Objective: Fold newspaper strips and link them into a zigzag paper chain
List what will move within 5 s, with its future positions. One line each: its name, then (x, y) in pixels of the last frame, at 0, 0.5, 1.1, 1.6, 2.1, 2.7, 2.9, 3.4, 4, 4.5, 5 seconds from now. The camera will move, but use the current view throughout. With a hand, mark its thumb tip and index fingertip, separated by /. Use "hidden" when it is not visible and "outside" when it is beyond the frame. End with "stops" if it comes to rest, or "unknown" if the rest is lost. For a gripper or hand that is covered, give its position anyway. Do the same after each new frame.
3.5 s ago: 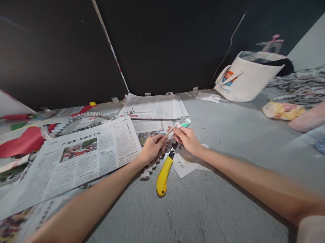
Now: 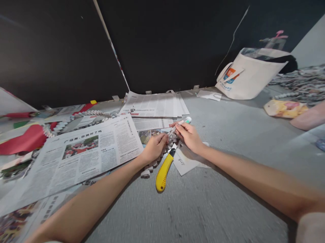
folded newspaper strip: (172, 131) (170, 133) (170, 129) (171, 131) (170, 133) (174, 129) (175, 129) (172, 133) (171, 137) (172, 139) (172, 141)
left hand: (168, 135)/(166, 144) (169, 138)/(167, 145) (170, 135)/(166, 143) (170, 136)/(163, 145) (171, 136)/(164, 148) (170, 136)/(163, 148) (170, 136)/(163, 149) (170, 137)/(163, 149) (171, 138)/(165, 151) (170, 140)/(165, 151) (171, 142)/(166, 153)
right hand: (176, 124)/(171, 128) (170, 131)/(168, 136) (176, 126)/(177, 141) (172, 128)/(176, 138) (170, 130)/(173, 139) (181, 118)/(176, 129) (183, 117)/(176, 128) (173, 127)/(170, 135) (177, 136)/(164, 124) (176, 140)/(163, 134) (175, 139)/(162, 135)

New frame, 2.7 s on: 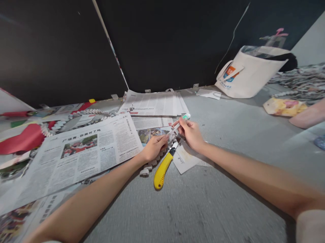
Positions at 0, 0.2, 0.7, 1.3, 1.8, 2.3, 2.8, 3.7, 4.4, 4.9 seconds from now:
folded newspaper strip: (173, 128) (174, 128) (171, 132) (171, 135) (171, 138) (171, 140) (171, 139) (170, 134) stops
right hand: (181, 117)/(175, 128) (182, 116)/(176, 127) (173, 126)/(169, 134) (176, 135)/(164, 123) (176, 139)/(162, 133) (174, 138)/(161, 134) (174, 137)/(162, 137) (172, 127)/(169, 131) (172, 127)/(170, 131) (172, 126)/(178, 136)

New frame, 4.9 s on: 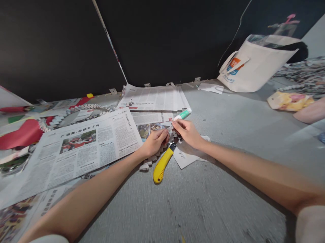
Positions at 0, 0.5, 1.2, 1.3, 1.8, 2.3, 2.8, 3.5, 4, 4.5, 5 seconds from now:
left hand: (169, 130)/(166, 142) (169, 130)/(166, 142) (168, 130)/(166, 142) (168, 130)/(165, 142) (168, 130)/(166, 143) (168, 130)/(166, 142) (168, 131)/(165, 143) (172, 132)/(170, 139) (170, 130)/(169, 136) stops
right hand: (172, 121)/(179, 131) (173, 121)/(179, 133) (174, 119)/(180, 133) (174, 120)/(180, 133) (173, 120)/(180, 133) (173, 121)/(176, 134) (172, 124)/(176, 138) (170, 129)/(177, 140) (171, 125)/(177, 137) stops

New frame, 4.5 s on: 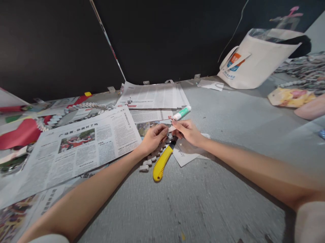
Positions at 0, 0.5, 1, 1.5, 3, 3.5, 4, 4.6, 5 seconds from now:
left hand: (170, 129)/(168, 135) (170, 130)/(170, 134) (169, 130)/(169, 134) (170, 130)/(169, 134) (165, 123)/(166, 136) (163, 122)/(164, 135) (165, 123)/(163, 135) (169, 127)/(166, 137) (168, 128)/(167, 136)
right hand: (172, 121)/(175, 136) (170, 123)/(175, 136) (169, 124)/(175, 136) (169, 125)/(175, 137) (172, 120)/(179, 133) (171, 124)/(179, 135) (170, 124)/(179, 136) (171, 123)/(179, 138) (168, 127)/(178, 136)

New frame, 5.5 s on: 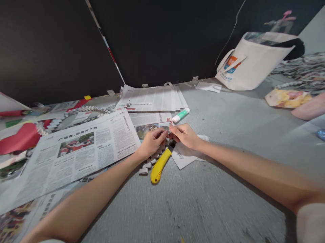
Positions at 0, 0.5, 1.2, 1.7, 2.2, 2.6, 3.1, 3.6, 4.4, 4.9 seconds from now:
folded newspaper strip: (169, 130) (168, 131) (167, 129) (164, 130) (164, 127) (165, 126) (166, 129) (166, 130) (163, 128) (162, 128)
left hand: (168, 131)/(168, 139) (167, 130)/(165, 139) (168, 129)/(164, 140) (163, 125)/(162, 138) (164, 125)/(164, 136) (165, 127)/(165, 136) (166, 128)/(163, 137) (167, 129)/(167, 132) (165, 128)/(164, 133) (165, 127)/(161, 133)
right hand: (169, 125)/(176, 140) (170, 125)/(178, 138) (167, 129)/(165, 129) (165, 133)/(163, 131) (168, 127)/(169, 128) (169, 126)/(171, 126) (168, 132)/(170, 132) (169, 130)/(170, 131) (170, 129)/(169, 130) (166, 132)/(168, 135)

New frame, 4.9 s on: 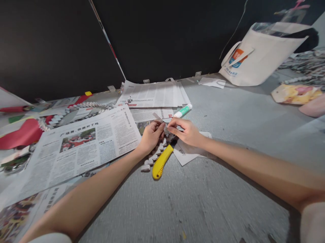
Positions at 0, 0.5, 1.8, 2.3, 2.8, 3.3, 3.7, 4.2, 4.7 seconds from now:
folded newspaper strip: (164, 124) (164, 123) (165, 123) (170, 123) stops
left hand: (167, 123)/(163, 129) (167, 122)/(161, 130) (168, 124)/(163, 130) (171, 131)/(166, 135) (170, 127)/(171, 130) (170, 127)/(170, 131) (169, 128)/(171, 130) (170, 129)/(170, 132) (170, 130)/(169, 134)
right hand: (168, 128)/(169, 131) (166, 126)/(171, 131) (168, 126)/(176, 133) (170, 125)/(174, 128) (171, 123)/(176, 127) (171, 124)/(169, 125) (171, 125)/(165, 125) (170, 126)/(168, 129) (170, 126)/(168, 128)

